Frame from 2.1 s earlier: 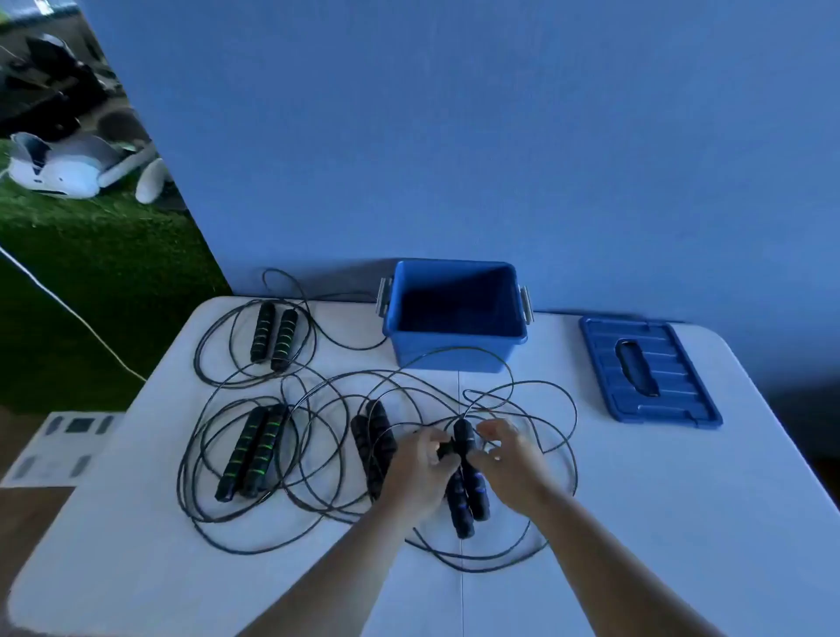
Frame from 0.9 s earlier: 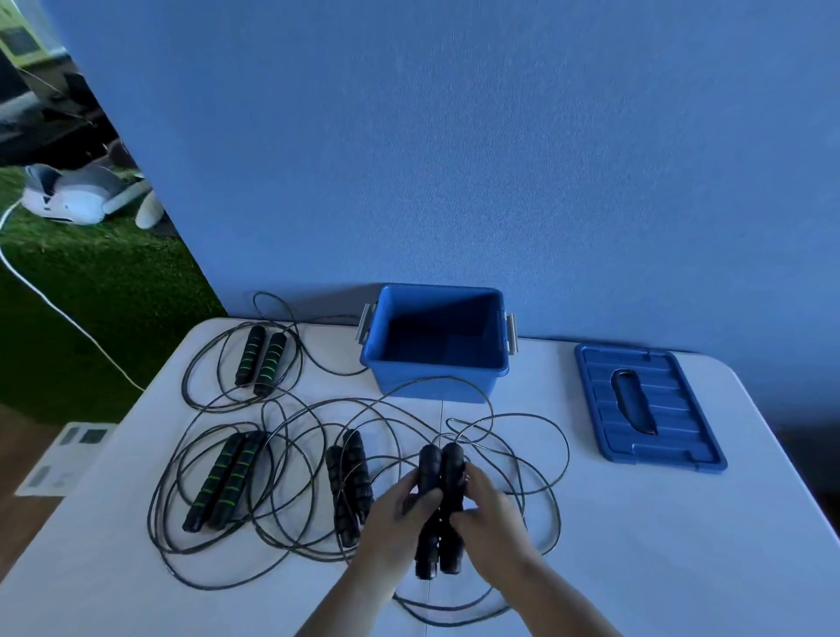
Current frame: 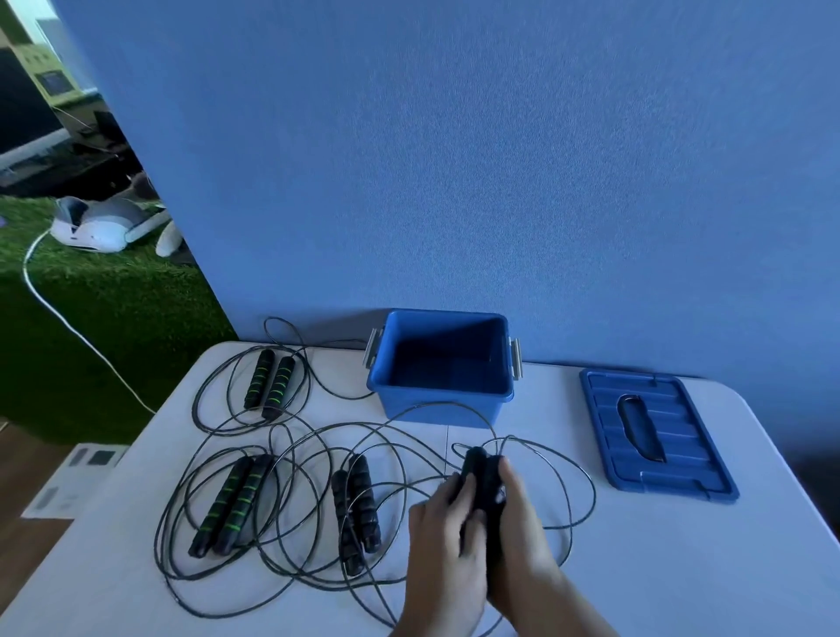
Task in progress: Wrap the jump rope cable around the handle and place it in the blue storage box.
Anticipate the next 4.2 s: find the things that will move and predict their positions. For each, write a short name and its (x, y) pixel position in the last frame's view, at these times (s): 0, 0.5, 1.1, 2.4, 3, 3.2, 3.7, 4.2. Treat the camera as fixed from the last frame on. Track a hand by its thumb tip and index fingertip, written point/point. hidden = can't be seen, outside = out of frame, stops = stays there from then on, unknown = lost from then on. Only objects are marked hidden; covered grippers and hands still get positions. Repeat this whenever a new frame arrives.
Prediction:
jump rope with black handles: (484, 499) (496, 509) (566, 481) outside outside outside outside outside
left hand: (477, 506)/(471, 468) (500, 543)/(495, 493) (535, 428)/(547, 422) (728, 444)/(692, 535) (792, 563)/(783, 612) (748, 544)/(755, 587) (774, 573)/outside (707, 532)/(635, 566)
right hand: (497, 460)/(453, 477) (502, 457)/(458, 485) (563, 529)/(578, 482) outside/(800, 402) unknown

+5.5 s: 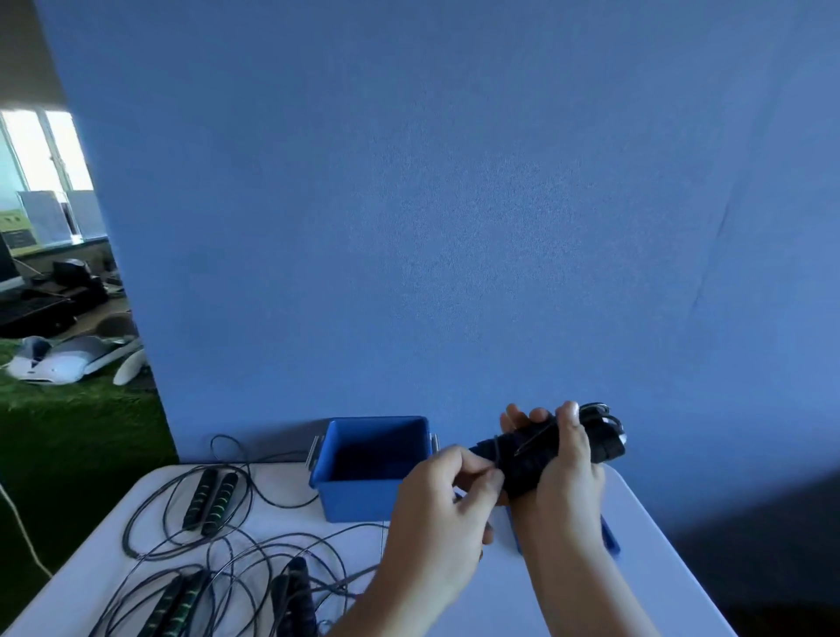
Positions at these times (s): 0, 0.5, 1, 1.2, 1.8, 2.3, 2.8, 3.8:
jump rope with black handles: (541, 449) (529, 442) (520, 454) (519, 466) (522, 485) (522, 474) (516, 447) (492, 447)
left hand: (492, 470)/(496, 484) (506, 499)/(490, 549) (489, 499)/(466, 506) (455, 479)/(458, 497) (479, 466)/(464, 466) (481, 447)/(469, 476) (479, 483)/(493, 490) (486, 512)/(478, 512)
right hand: (564, 405)/(538, 423) (560, 388)/(537, 400) (547, 387)/(525, 406) (540, 398)/(516, 415) (527, 423)/(513, 437) (535, 418)/(519, 431) (536, 402)/(507, 419) (527, 389)/(492, 410)

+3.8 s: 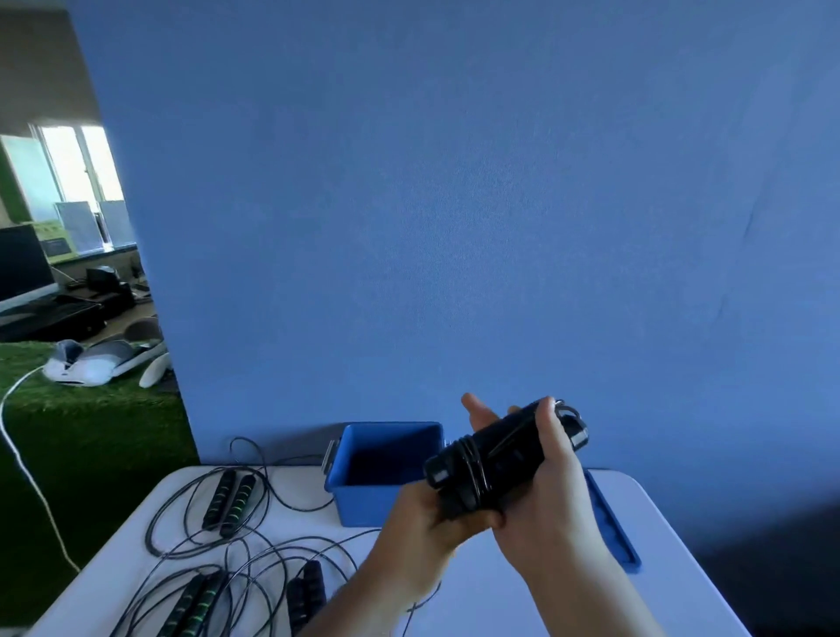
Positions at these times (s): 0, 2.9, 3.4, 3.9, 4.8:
jump rope with black handles: (505, 454) (512, 437) (482, 429) (486, 442) (481, 480)
left hand: (499, 521)/(491, 520) (496, 452)/(487, 432) (469, 441)/(463, 436) (472, 436)/(464, 446) (459, 470)/(456, 473)

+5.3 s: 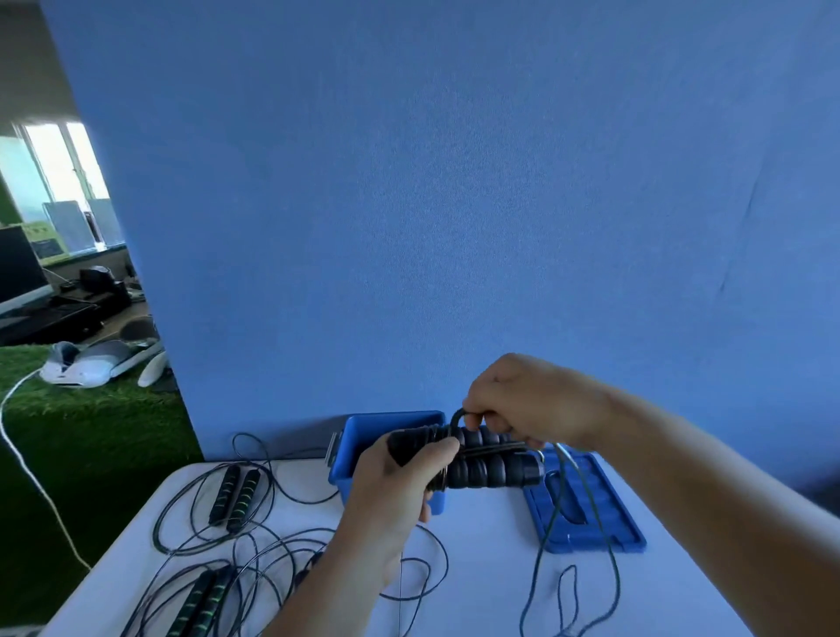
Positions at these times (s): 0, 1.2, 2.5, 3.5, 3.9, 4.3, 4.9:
jump rope with black handles: (469, 458) (469, 431) (454, 421) (485, 456) (480, 471) (461, 455) (465, 446)
left hand: (449, 443)/(439, 452) (443, 411)/(439, 429) (435, 405)/(429, 433) (461, 428)/(457, 443) (461, 445)/(453, 459) (443, 433)/(433, 454) (441, 426)/(441, 454)
right hand: (469, 404)/(474, 431) (462, 471)/(489, 497) (456, 458)/(460, 488) (518, 447)/(504, 446) (489, 416)/(524, 431) (489, 429)/(486, 457) (483, 477)/(472, 511)

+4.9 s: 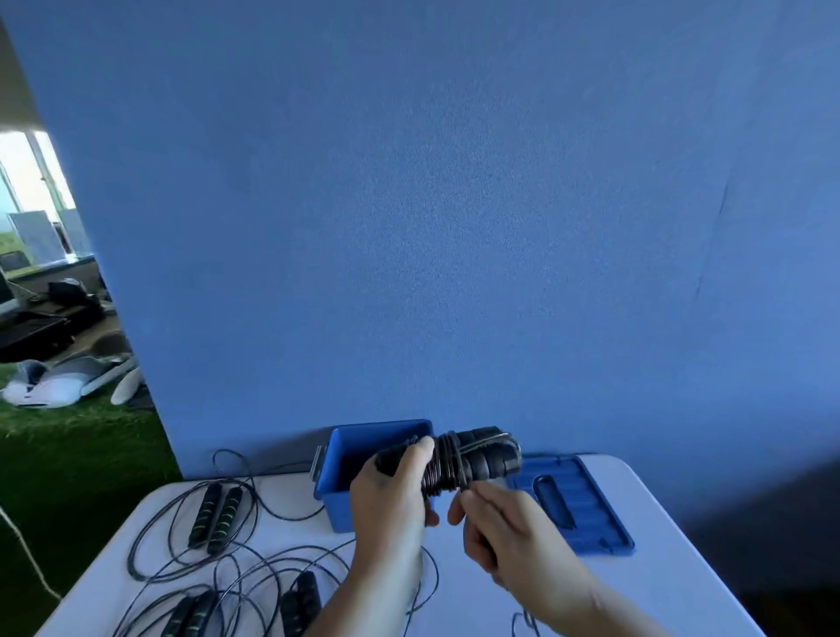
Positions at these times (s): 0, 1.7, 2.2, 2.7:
jump rope with black handles: (451, 460) (464, 489) (473, 508) (472, 515)
right hand: (470, 492)/(460, 527) (470, 430)/(505, 459) (466, 440)/(502, 465) (466, 449)/(502, 473)

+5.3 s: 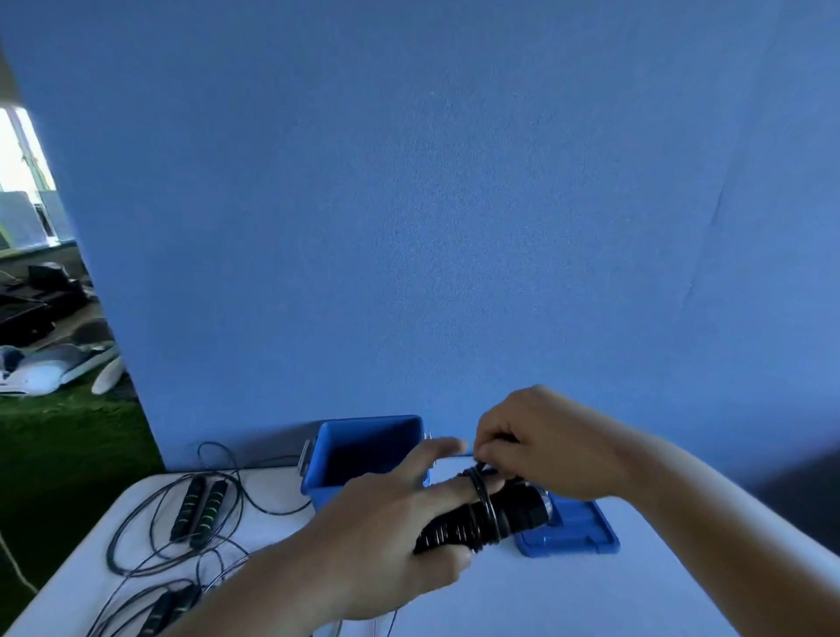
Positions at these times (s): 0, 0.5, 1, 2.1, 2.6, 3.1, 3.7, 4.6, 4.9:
jump rope with black handles: (478, 519) (463, 502) (449, 487) (449, 492) (449, 486) (451, 490) (485, 485) (446, 480) (390, 460)

